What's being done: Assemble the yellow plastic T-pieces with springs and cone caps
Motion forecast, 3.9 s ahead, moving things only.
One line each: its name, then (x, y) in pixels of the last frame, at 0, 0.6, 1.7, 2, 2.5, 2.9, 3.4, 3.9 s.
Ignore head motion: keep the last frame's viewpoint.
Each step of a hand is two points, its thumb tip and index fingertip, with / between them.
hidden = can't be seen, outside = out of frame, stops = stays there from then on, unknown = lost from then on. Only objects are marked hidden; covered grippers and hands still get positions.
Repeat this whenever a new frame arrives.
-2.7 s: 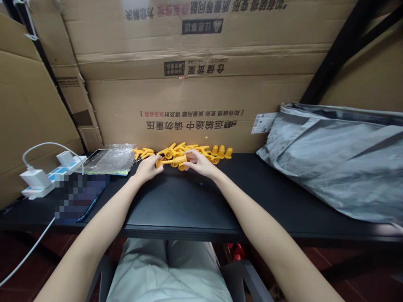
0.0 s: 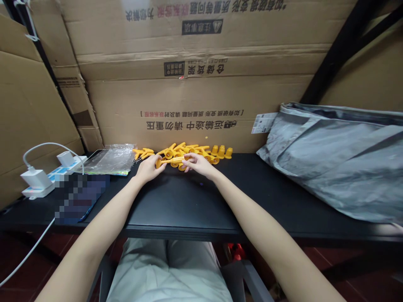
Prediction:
yellow plastic T-piece assembly with cone cap: (173, 160) (173, 161) (180, 140) (180, 147) hidden hidden hidden hidden
left hand: (165, 164)/(163, 160) (165, 165)/(163, 161) (163, 169)/(163, 165) (163, 170)/(163, 167) (162, 170)/(163, 169) (162, 170)/(162, 170) (162, 171)/(162, 172) (152, 162)/(151, 157)
right hand: (180, 161)/(182, 158) (180, 161)/(182, 158) (185, 148)/(179, 141) (184, 152)/(177, 146) (191, 151)/(186, 145) (220, 151)/(215, 148) (223, 157)/(218, 155) (222, 157)/(217, 155)

